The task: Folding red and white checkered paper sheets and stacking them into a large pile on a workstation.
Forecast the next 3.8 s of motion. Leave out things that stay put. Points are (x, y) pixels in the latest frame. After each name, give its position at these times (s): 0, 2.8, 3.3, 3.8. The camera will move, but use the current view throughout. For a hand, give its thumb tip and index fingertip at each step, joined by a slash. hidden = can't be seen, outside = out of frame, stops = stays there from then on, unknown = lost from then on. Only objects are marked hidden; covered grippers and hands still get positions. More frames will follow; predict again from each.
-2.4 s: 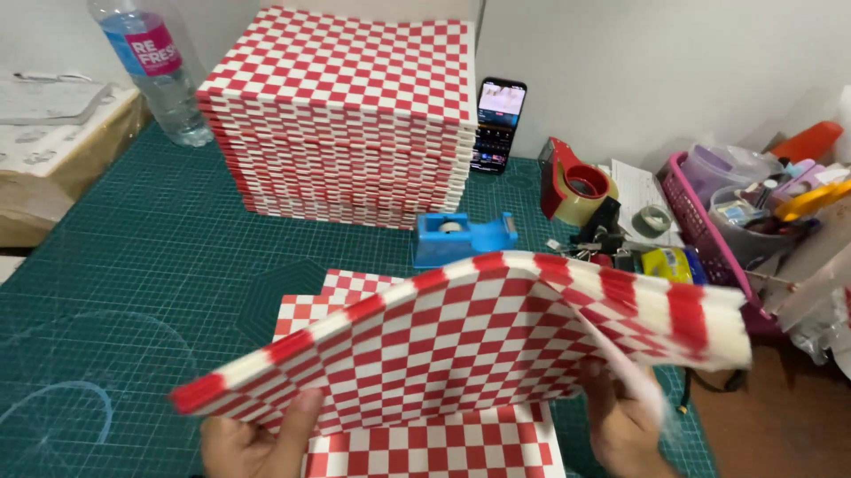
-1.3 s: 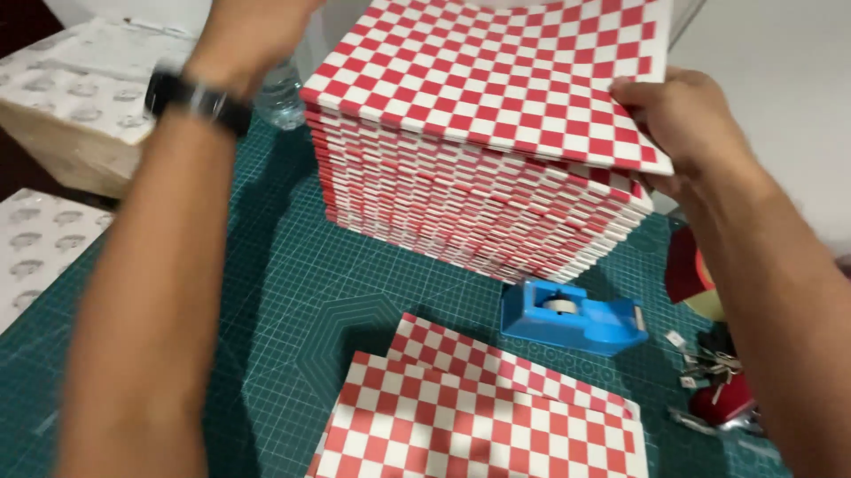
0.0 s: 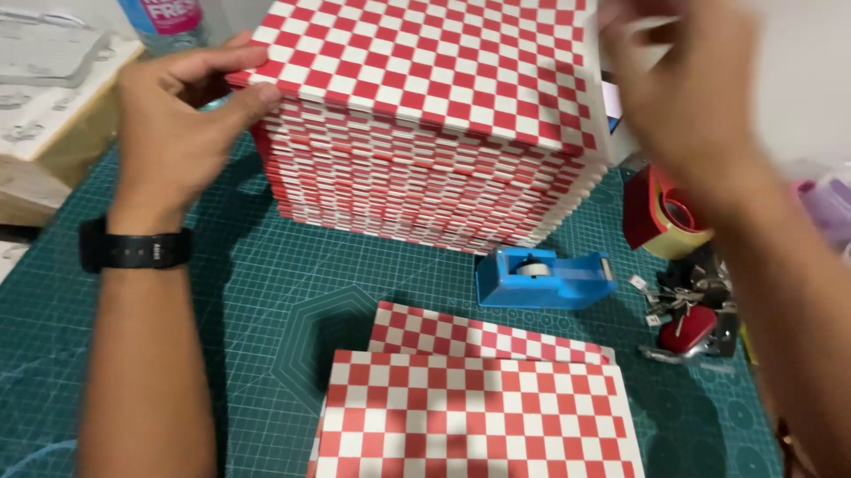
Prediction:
bundle of red and white checkered paper: (425, 56) (492, 52) (478, 47) (420, 51)

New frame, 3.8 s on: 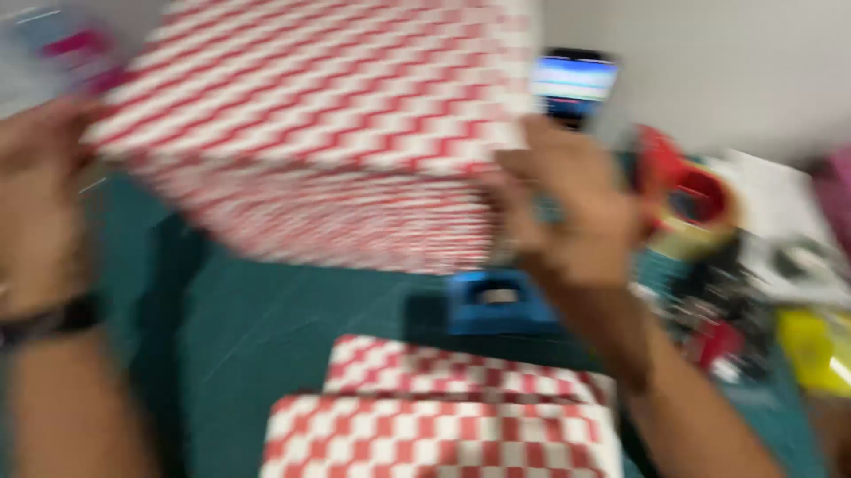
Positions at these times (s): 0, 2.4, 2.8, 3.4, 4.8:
bundle of red and white checkered paper: (332, 77) (345, 102) stops
loose red and white checkered sheets: (439, 445) (439, 445) (439, 445) (439, 445) outside
right hand: (493, 185)/(504, 158) outside (704, 432)/(699, 407) (601, 455)/(608, 427) (619, 446)/(647, 413)

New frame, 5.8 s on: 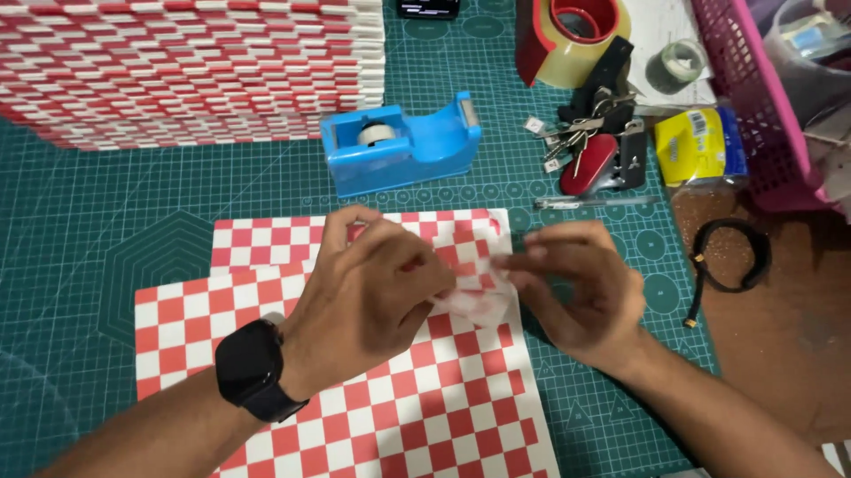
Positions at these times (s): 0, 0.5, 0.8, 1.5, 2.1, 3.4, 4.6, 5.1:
loose red and white checkered sheets: (335, 385) (361, 391) (347, 396) (320, 417) (303, 421) (344, 412) (323, 430) (323, 411)
right hand: (511, 280)/(528, 258) (498, 285)/(523, 259) (489, 265)/(505, 222) (486, 270)/(505, 227) (492, 270)/(507, 236) (496, 283)/(519, 262) (489, 289)/(511, 245) (491, 271)/(508, 227)

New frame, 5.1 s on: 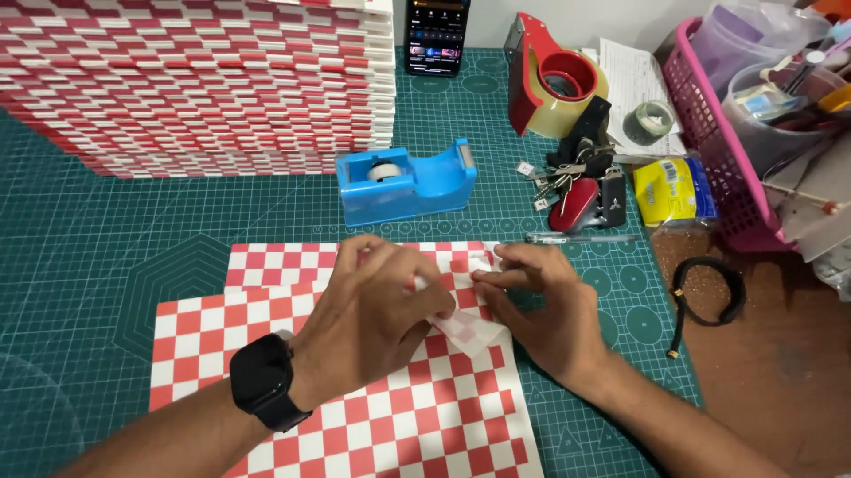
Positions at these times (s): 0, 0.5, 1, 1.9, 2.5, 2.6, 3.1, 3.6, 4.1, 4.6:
left hand: (429, 313)/(439, 314) (437, 311)/(437, 313) (431, 307)/(440, 310) (421, 301)/(432, 309) (425, 304)/(433, 309) (423, 302)/(433, 313) (427, 310)/(434, 312) (427, 306)/(433, 317) (423, 297)/(437, 294) (435, 296)/(435, 309)
right hand: (485, 296)/(500, 256) (483, 297)/(495, 260) (484, 298)/(499, 253) (481, 307)/(496, 273) (480, 307)/(497, 268) (491, 306)/(507, 274) (477, 305)/(495, 265) (477, 296)/(486, 267) (480, 298)/(493, 255) (489, 305)/(506, 264)

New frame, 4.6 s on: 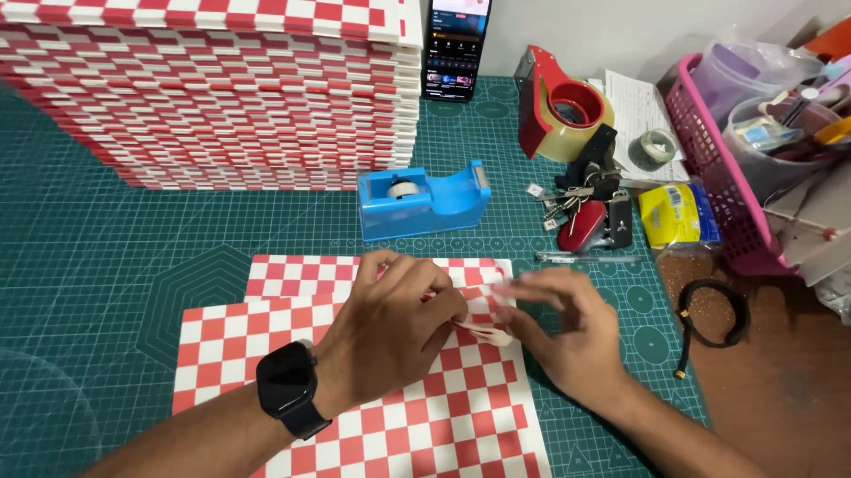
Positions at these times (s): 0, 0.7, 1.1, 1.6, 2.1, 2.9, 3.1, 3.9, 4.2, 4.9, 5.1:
left hand: (453, 309)/(453, 322) (447, 317)/(456, 321) (455, 312)/(460, 319) (448, 310)/(460, 323) (438, 310)/(460, 316) (440, 316)/(454, 324) (449, 312)/(452, 317) (444, 311)/(449, 326) (446, 314)/(456, 296) (443, 311)/(446, 321) (442, 312)/(452, 316)
right hand: (503, 320)/(522, 281) (501, 309)/(506, 275) (510, 318)/(519, 294) (509, 315)/(537, 283) (499, 316)/(515, 288) (497, 314)/(517, 289) (514, 304)/(525, 275) (509, 308)/(522, 273) (507, 312)/(515, 275) (510, 317)/(530, 298) (500, 308)/(520, 264)

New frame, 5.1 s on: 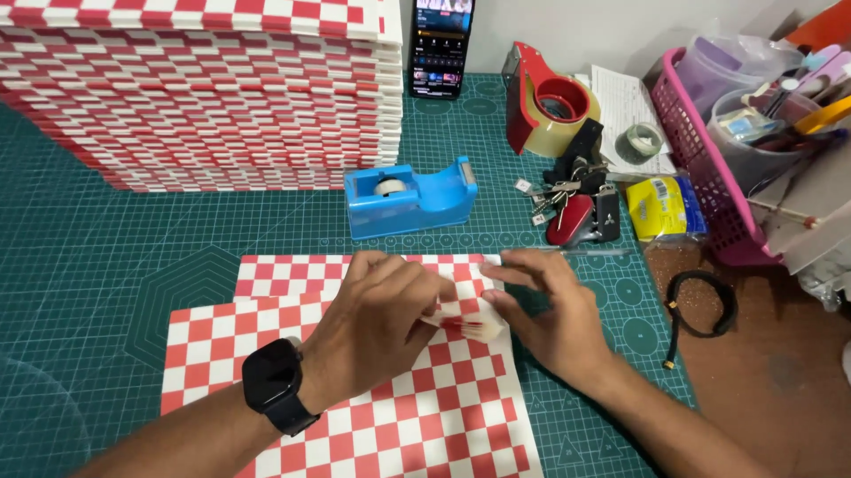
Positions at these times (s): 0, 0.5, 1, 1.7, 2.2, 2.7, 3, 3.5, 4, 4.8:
loose red and white checkered sheets: (346, 405) (346, 407) (344, 407) (347, 409) (345, 410) (348, 411) (348, 406) (343, 403) (339, 382) (340, 387)
right hand: (490, 302)/(508, 258) (497, 315)/(516, 287) (485, 302)/(498, 268) (483, 308)/(497, 266) (505, 301)/(513, 280) (481, 309)/(501, 272) (498, 297)/(510, 268) (484, 303)/(496, 282) (482, 305)/(493, 273) (483, 306)/(490, 280)

